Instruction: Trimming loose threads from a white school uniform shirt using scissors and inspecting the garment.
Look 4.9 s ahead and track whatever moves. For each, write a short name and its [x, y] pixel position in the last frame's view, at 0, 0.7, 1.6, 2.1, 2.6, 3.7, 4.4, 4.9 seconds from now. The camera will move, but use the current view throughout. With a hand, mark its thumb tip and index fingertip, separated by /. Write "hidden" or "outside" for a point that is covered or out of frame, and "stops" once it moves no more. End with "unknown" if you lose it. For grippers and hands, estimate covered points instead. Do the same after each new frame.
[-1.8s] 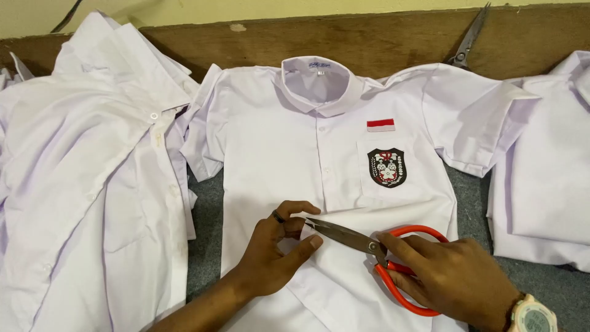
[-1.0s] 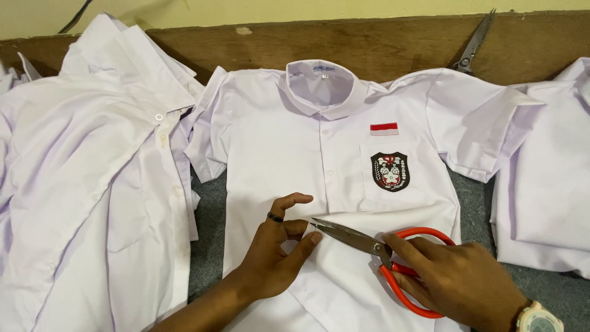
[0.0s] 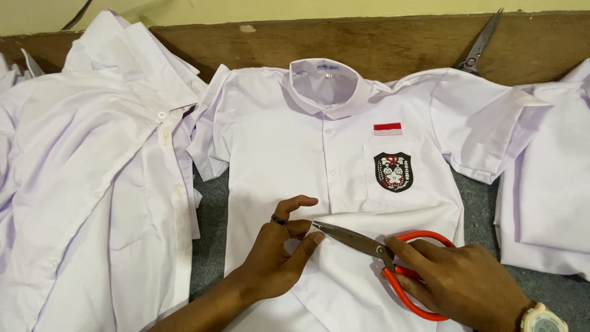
left hand: [319, 233]/[318, 204] [321, 234]/[319, 207] [322, 237]/[320, 205] [324, 239]/[321, 205] [323, 237]/[320, 204] [324, 239]/[323, 206] [319, 232]/[323, 222] [313, 222]/[316, 227]

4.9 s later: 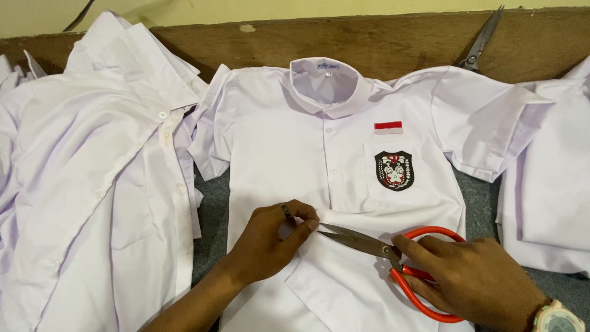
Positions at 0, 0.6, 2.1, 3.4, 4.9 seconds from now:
red-handled scissors: [389, 251] [385, 251] [357, 238] [400, 220] [417, 204]
left hand: [313, 221]/[316, 226] [311, 217]/[314, 219] [310, 216]/[312, 217] [225, 162]/[229, 164] [226, 172]/[218, 170]
right hand: [405, 280]/[398, 237] [398, 277]/[394, 239] [368, 259]/[369, 226] [407, 246]/[411, 212] [418, 231]/[430, 199]

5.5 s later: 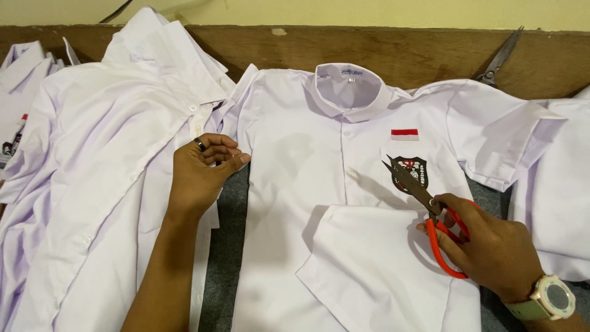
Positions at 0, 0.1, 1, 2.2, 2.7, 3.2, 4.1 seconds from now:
left hand: [247, 156]/[234, 147] [246, 155]/[234, 147] [243, 152]/[237, 143] [224, 142]/[238, 139] [232, 143]/[234, 130] [240, 50]/[249, 39] [235, 28]/[249, 8]
right hand: [432, 229]/[442, 202] [432, 231]/[443, 199] [431, 229]/[441, 200] [424, 228]/[435, 197] [427, 231]/[436, 199] [425, 228]/[436, 197] [421, 224]/[431, 195]

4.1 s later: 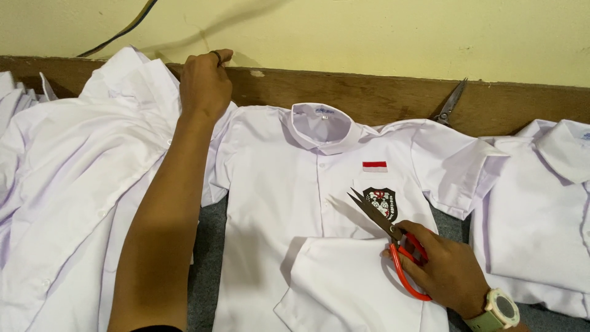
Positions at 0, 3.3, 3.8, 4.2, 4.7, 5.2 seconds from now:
red-handled scissors: [395, 231] outside stops
white uniform shirt with badge: [326, 234] hidden [330, 244] [330, 244] [329, 243] [334, 244]

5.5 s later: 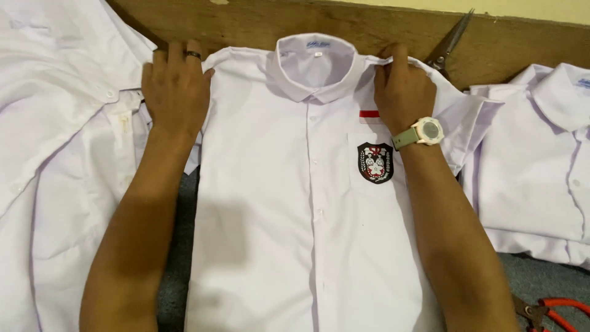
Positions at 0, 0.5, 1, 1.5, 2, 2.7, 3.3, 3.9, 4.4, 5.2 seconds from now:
left hand: [210, 72]/[192, 45] [318, 179]/[305, 184] [321, 201]/[313, 211] [319, 210]/[306, 206] [307, 168]/[303, 140] [313, 155]/[307, 110] [320, 176]/[321, 158] [317, 168]/[318, 163] [316, 173]/[320, 156] [318, 168]/[321, 152]
right hand: [381, 67]/[389, 58] [325, 150]/[323, 140] [309, 168]/[311, 140] [312, 170]/[312, 162] [318, 166]/[313, 162] [315, 126]/[312, 120] [332, 127]/[329, 120] [341, 162]/[336, 141] [335, 163]/[332, 161] [365, 147]/[363, 138]

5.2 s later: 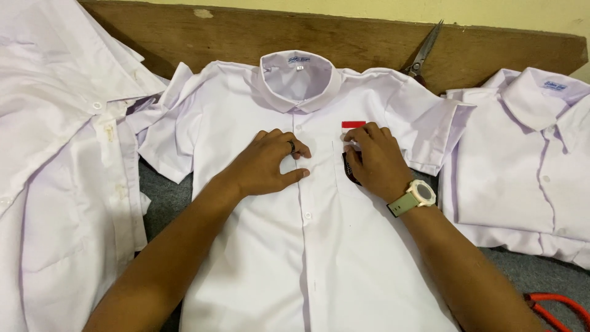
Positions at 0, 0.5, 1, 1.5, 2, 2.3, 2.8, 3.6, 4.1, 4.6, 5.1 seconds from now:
left hand: [304, 172]/[307, 156] [298, 159]/[295, 126] [264, 93]/[251, 91] [274, 96]/[261, 75] [280, 86]/[281, 97] [272, 81]/[274, 89] [283, 90]/[291, 98] [272, 100]/[271, 79] [270, 95]/[271, 68] [269, 94]/[269, 63] [281, 105]/[270, 57]
right hand: [349, 149]/[347, 140] [350, 151]/[348, 143] [344, 124]/[345, 110] [330, 98]/[341, 77] [325, 96]/[327, 99] [332, 93]/[332, 98] [322, 95]/[325, 101] [330, 97]/[335, 91] [307, 123]/[301, 116] [309, 119]/[304, 110] [308, 110]/[302, 107]

